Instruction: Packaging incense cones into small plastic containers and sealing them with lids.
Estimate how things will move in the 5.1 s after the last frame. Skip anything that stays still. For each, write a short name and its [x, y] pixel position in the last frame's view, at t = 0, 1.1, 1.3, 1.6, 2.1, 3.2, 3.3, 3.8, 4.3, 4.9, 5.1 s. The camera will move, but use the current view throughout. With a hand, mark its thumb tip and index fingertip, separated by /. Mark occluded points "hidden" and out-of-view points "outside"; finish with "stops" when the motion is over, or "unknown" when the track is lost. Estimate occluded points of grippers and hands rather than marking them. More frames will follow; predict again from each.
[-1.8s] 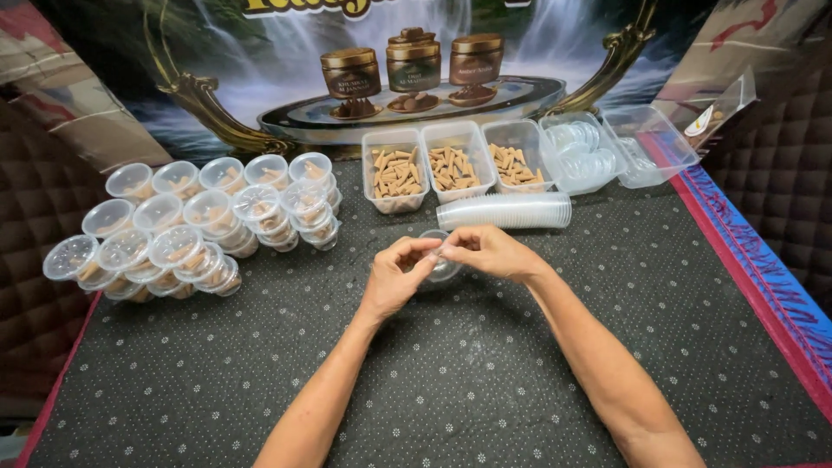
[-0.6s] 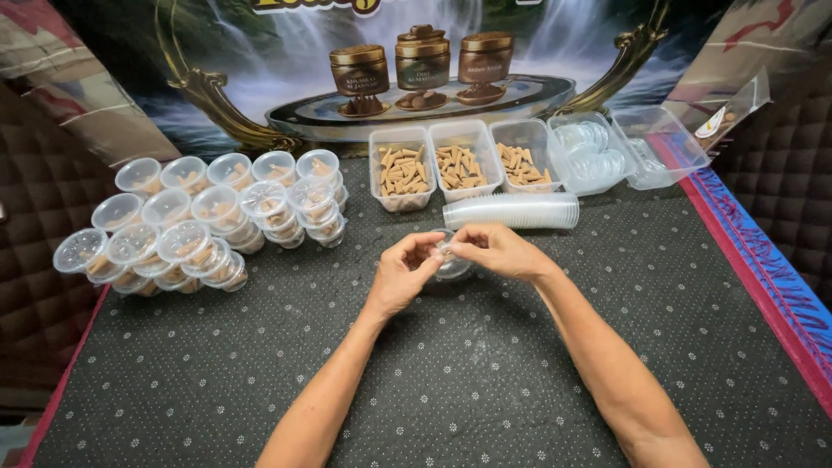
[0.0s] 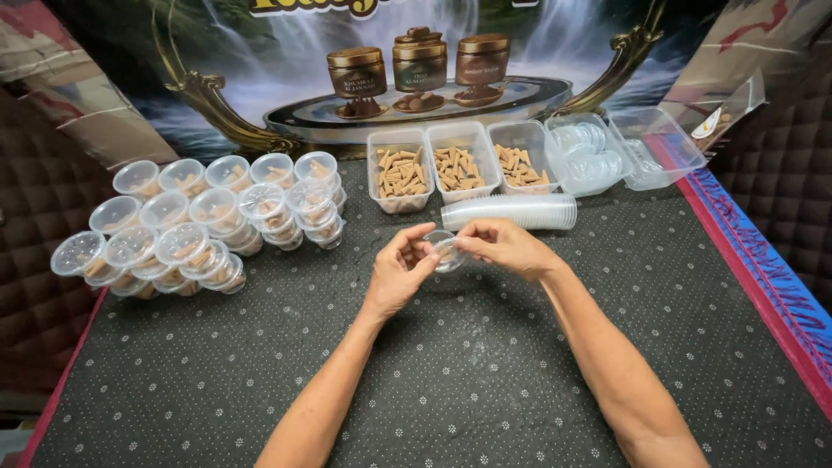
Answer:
small clear plastic cup of incense cones: [443, 254] [443, 254] [443, 254] [443, 254] [443, 254] [443, 254] [443, 254] [443, 254] [443, 254] [409, 234] [405, 230]
clear round plastic lid: [445, 247] [443, 250] [446, 251] [446, 250] [445, 251] [443, 243] [444, 247] [444, 252] [471, 236] [462, 233] [451, 237]
left hand: [439, 258]/[432, 223] [439, 264]/[433, 223] [439, 263]/[433, 222] [439, 264]/[433, 222] [437, 262]/[431, 222] [440, 257]/[439, 238] [443, 261]/[443, 240] [440, 261]/[441, 242] [447, 275]/[419, 228] [427, 250]/[401, 217] [426, 245]/[397, 210]
right hand: [458, 244]/[455, 246] [447, 253]/[444, 254] [449, 256]/[445, 256] [456, 249]/[451, 249] [448, 252]/[443, 253] [460, 244]/[454, 244] [452, 247]/[445, 245] [451, 252]/[450, 252] [484, 222]/[478, 218] [481, 227]/[476, 218] [469, 235]/[464, 225]

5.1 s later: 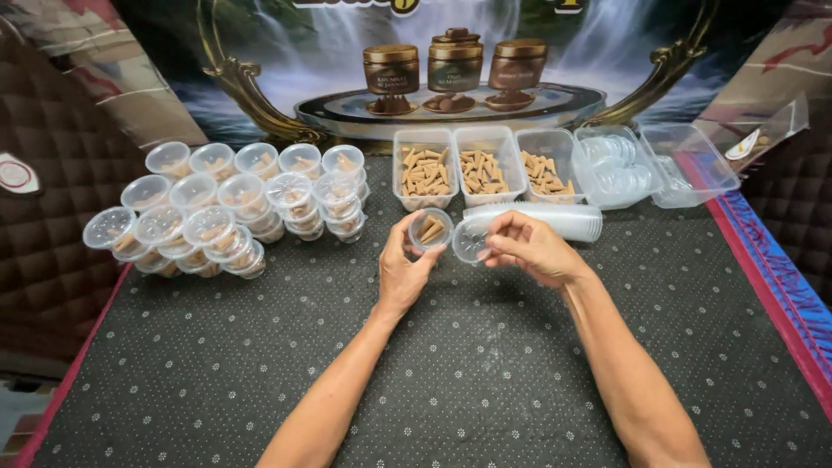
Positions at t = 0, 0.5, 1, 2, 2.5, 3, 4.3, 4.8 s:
small clear plastic cup of incense cones: [430, 231] [439, 237] [447, 239] [454, 240] [458, 246] [461, 251] stops
clear round plastic lid: [472, 242] [450, 246] [449, 239] [453, 239] [456, 244] [459, 251] stops
left hand: [446, 247]/[420, 211] [452, 253]/[431, 214] [451, 257]/[436, 217] [445, 245]/[442, 213] [449, 249]/[453, 224] [452, 248]/[458, 227] [453, 255]/[448, 248] [455, 246]/[453, 231]
right hand: [490, 241]/[485, 231] [469, 251]/[468, 241] [462, 253]/[467, 243] [457, 259]/[467, 245] [464, 240]/[468, 226] [463, 239]/[463, 229] [472, 228]/[466, 217] [469, 233]/[462, 225]

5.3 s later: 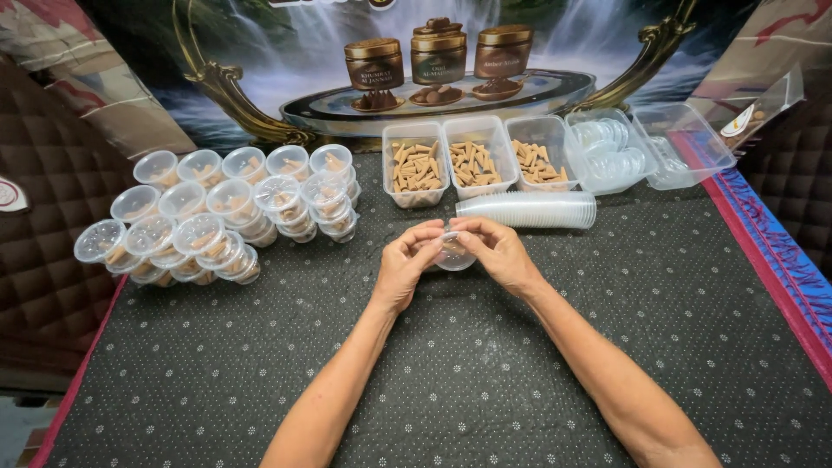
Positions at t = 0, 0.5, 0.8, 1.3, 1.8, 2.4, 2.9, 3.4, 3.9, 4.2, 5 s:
small clear plastic cup of incense cones: [454, 250] [460, 242] [462, 244] [467, 239] [464, 242] [460, 250] [462, 250] [461, 254] [459, 258] [459, 254] [450, 238]
clear round plastic lid: [454, 250] [460, 241] [462, 243] [467, 238] [464, 241] [460, 248] [462, 248] [461, 252] [459, 256] [459, 251] [450, 236]
left hand: [446, 241]/[444, 233] [448, 240]/[444, 229] [448, 243]/[446, 240] [456, 253]/[448, 251] [452, 245]/[446, 234] [449, 239]/[448, 231] [446, 249]/[442, 242] [449, 249]/[446, 247] [455, 250]/[454, 239] [449, 239]/[446, 236] [442, 227]/[437, 219]
right hand: [457, 233]/[450, 228] [463, 222]/[457, 218] [465, 222]/[457, 218] [473, 215]/[466, 213] [469, 218]/[462, 216] [457, 227]/[451, 224] [461, 233]/[458, 228] [460, 237]/[454, 233] [457, 241]/[459, 237] [458, 229]/[461, 229] [461, 226]/[461, 220]

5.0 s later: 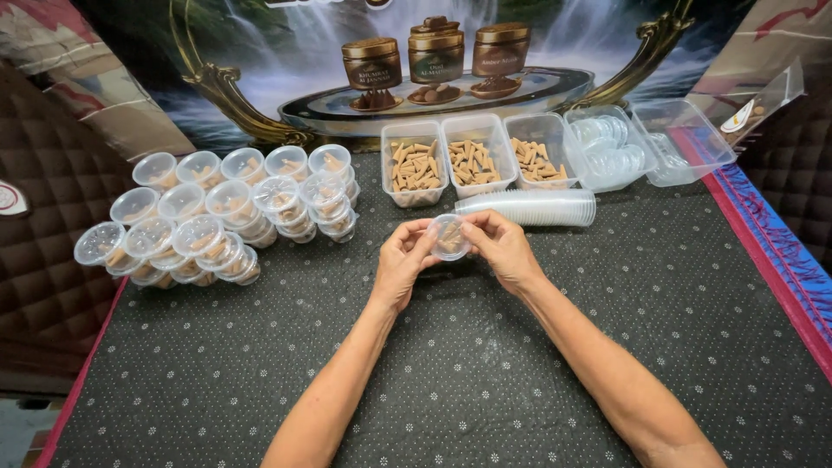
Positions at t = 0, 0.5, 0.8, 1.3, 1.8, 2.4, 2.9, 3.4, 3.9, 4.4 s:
clear round plastic lid: [449, 235] [446, 225] [445, 221] [445, 219] [439, 230] [436, 231] [453, 227] stops
left hand: [440, 226]/[436, 218] [444, 235]/[431, 217] [443, 233]/[429, 216] [440, 231]/[424, 215] [435, 224]/[426, 212] [430, 222]/[424, 217] [448, 233]/[433, 220] [441, 233]/[435, 228] [444, 241]/[441, 242] [438, 233]/[438, 244]
right hand: [460, 225]/[460, 219] [466, 217]/[462, 215] [458, 223]/[458, 213] [450, 234]/[462, 219] [448, 243]/[455, 225] [445, 249]/[449, 226] [463, 226]/[460, 205] stops

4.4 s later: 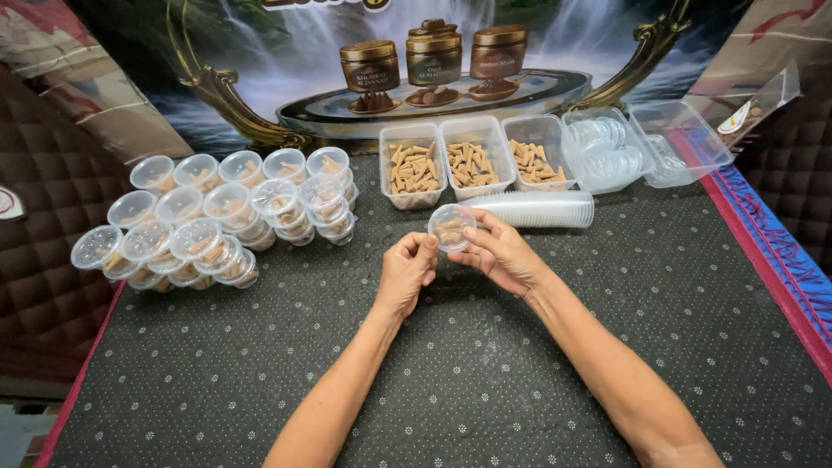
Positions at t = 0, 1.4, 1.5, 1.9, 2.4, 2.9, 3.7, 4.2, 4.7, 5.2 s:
left hand: [436, 235]/[436, 246] [434, 229]/[425, 209] [433, 230]/[423, 210] [437, 239]/[421, 213] stops
right hand: [464, 229]/[455, 212] [450, 238]/[455, 214] [441, 252]/[452, 223] [441, 251]/[452, 223] [453, 232]/[458, 214] [446, 244]/[453, 219] [457, 227]/[456, 212] [447, 249]/[454, 221] [458, 229]/[460, 212] [448, 243]/[452, 218]

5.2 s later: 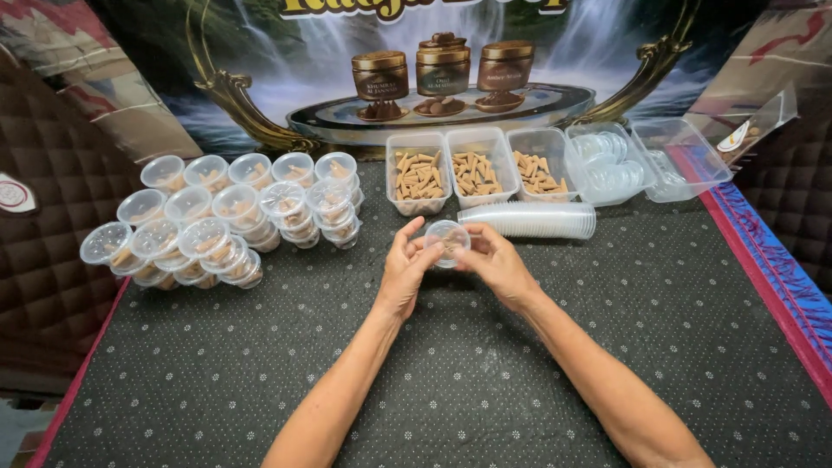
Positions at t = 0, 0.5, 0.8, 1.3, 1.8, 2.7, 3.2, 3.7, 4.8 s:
left hand: [445, 246]/[421, 219] [445, 246]/[421, 219] [448, 247]/[422, 220] [448, 247]/[422, 220] [447, 247]/[423, 221] [451, 263]/[433, 229] [447, 271]/[435, 250] stops
right hand: [452, 249]/[456, 226] [456, 246]/[463, 223] [458, 241]/[463, 221] [453, 249]/[460, 228] [456, 239]/[460, 224] [457, 245]/[459, 227] [453, 264]/[458, 240] [446, 276]/[454, 250] [446, 276]/[452, 250]

